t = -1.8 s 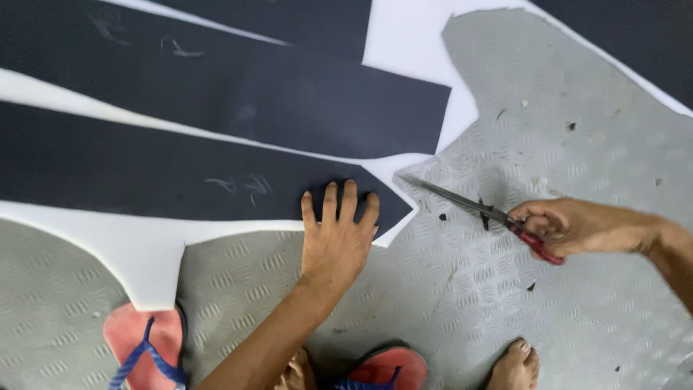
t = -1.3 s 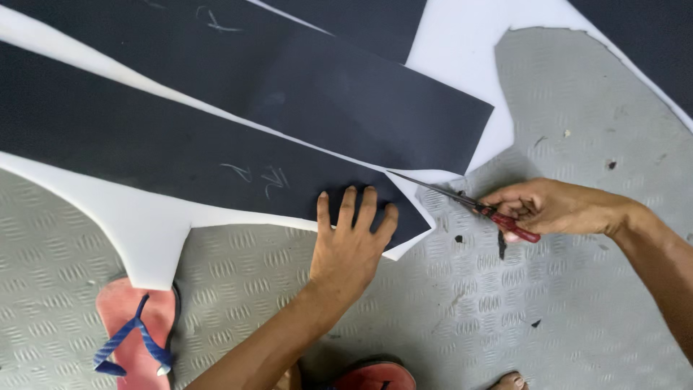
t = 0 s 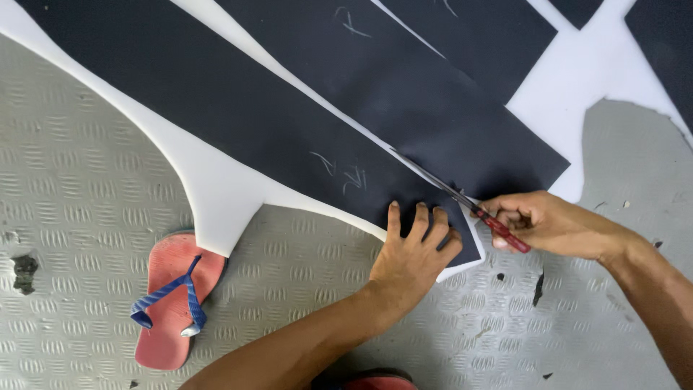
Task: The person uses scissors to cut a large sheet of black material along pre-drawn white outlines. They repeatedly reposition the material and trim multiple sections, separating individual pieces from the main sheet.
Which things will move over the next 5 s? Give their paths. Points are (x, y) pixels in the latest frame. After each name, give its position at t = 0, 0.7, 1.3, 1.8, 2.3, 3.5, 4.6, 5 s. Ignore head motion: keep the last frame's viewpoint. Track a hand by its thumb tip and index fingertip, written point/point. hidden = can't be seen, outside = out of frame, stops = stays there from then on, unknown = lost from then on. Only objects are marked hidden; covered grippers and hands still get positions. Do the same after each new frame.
red-handled scissors: (466, 202) (408, 159) (382, 136) (307, 81) (246, 40) outside outside outside
left hand: (425, 267)/(449, 232) (428, 265)/(451, 233) (294, 117)/(268, 86) (298, 117)/(272, 86) (301, 118)/(277, 87) outside outside outside
right hand: (482, 244)/(474, 221) (434, 202)/(430, 186) (410, 177)/(402, 161) (353, 130)/(347, 120) (299, 90)/(298, 86) (217, 12)/(210, 12) (139, 12)/(130, 0) outside/(147, 4)

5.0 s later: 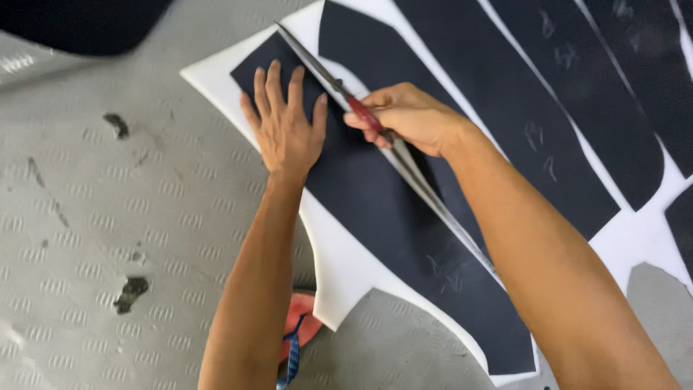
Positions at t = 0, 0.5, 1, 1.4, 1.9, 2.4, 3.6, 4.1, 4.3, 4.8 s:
red-handled scissors: (338, 89) (314, 40) outside outside outside outside outside (609, 384) (632, 352) (611, 361)
black strip with tabbed white backing: (374, 206) (374, 206) (374, 206) (386, 219) (395, 220) outside hidden hidden hidden hidden
left hand: (323, 98)/(297, 69) (323, 102)/(298, 73) (231, 113)/(190, 91) (266, 115)/(213, 96) (292, 164)/(274, 137) outside/(588, 377) unknown
right hand: (349, 116)/(356, 125) (316, 68)/(313, 60) outside (540, 377)/(541, 364) (435, 296)/(452, 278) outside outside (576, 361)/(595, 355) (588, 344)/(612, 342) (568, 384)/(599, 374)

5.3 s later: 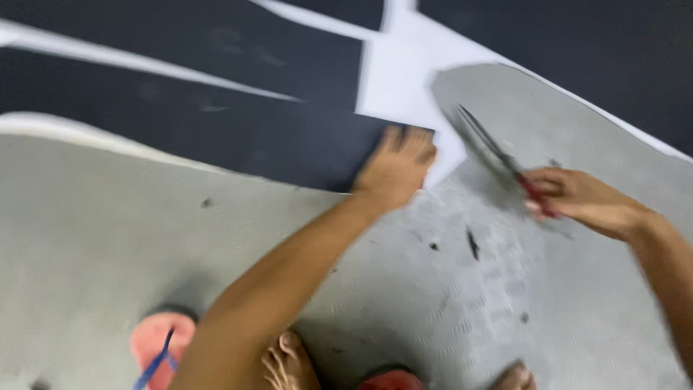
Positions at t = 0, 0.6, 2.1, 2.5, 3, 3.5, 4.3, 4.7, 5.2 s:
red-handled scissors: (509, 166) (506, 133) (531, 137) stops
black panel with rounded end: (189, 38) (189, 38) (189, 38) (189, 38) (169, 16) (174, 21) (199, 28) (202, 31) (196, 37)
left hand: (421, 181)/(430, 148) (434, 176)/(437, 152) (153, 109)/(133, 87) (164, 108)/(143, 85) (298, 109)/(292, 75) (295, 108)/(291, 72) (83, 17)/outside outside (23, 19)/outside
right hand: (525, 212)/(526, 182) (530, 172)/(536, 140) (404, 128)/(417, 125) (396, 120)/(410, 108) (360, 70)/(374, 81) (360, 66)/(371, 73) (330, 81)/(333, 43) (340, 86)/(346, 48) (395, 89)/(406, 51)

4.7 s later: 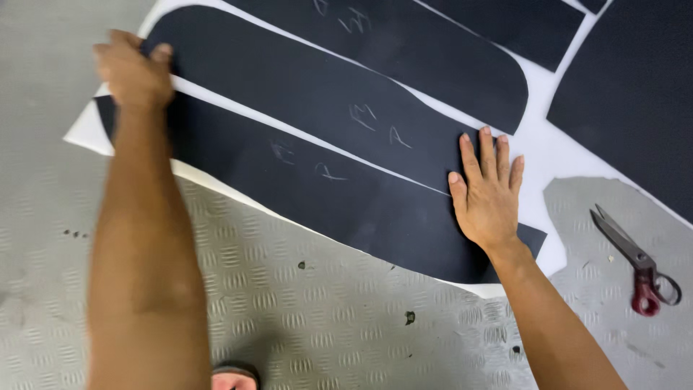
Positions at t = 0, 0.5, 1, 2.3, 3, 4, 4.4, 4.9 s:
red-handled scissors: (640, 261) (640, 261) (640, 261) (616, 252) (597, 245) (552, 229) (553, 230) (540, 227)
black panel with rounded end: (325, 95) (347, 113) stops
left hand: (168, 44)/(133, 35) (175, 64)/(132, 31) (478, 244)/(488, 202) (517, 289)/(527, 253) (515, 293)/(526, 256) (520, 291)/(529, 255) stops
right hand: (453, 175)/(465, 139) (514, 192)/(530, 157) (638, 330)/(655, 312) (649, 295)/(635, 259) (638, 280)/(612, 248) (586, 267)/(575, 235) (585, 270)/(579, 238) (565, 265)/(558, 236)

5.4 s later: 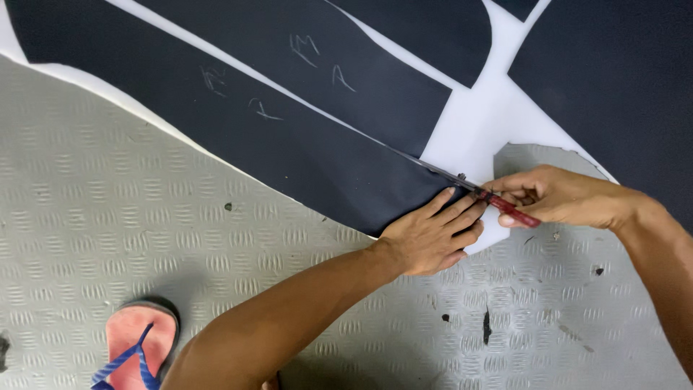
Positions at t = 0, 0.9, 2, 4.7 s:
red-handled scissors: (471, 187) (450, 176) (375, 138) (323, 105)
left hand: (463, 257)/(479, 223) (374, 194)/(369, 174) (320, 169)/(310, 133) (186, 62)/(165, 37)
right hand: (490, 228)/(488, 196) (481, 211)/(467, 192) (412, 166)/(404, 163) (365, 132)/(356, 133)

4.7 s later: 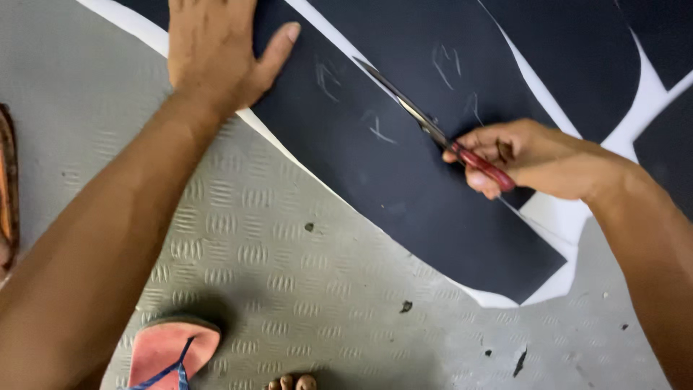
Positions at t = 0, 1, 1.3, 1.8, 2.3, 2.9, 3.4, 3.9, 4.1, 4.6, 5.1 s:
red-handled scissors: (433, 130) (343, 35) outside outside (471, 162) (605, 293) (607, 312) stops
black strip with narrow white backing: (346, 130) (346, 130) (346, 130) (346, 130) (346, 130) (327, 158) (338, 206) (509, 355) outside outside hidden
left hand: (282, 39)/outside (285, 32)/outside (293, 27)/outside (296, 27)/outside (296, 29)/outside (287, 95)/(253, 50) (253, 148)/(246, 99) (438, 310)/(431, 273) outside/(503, 368) outside (532, 105)/(537, 54)
right hand: (474, 172)/(457, 166) (385, 88)/(375, 82) (349, 51)/(335, 46) outside outside (573, 330)/(586, 332) (444, 284)/(466, 259) outside outside outside (593, 330)/(588, 311)

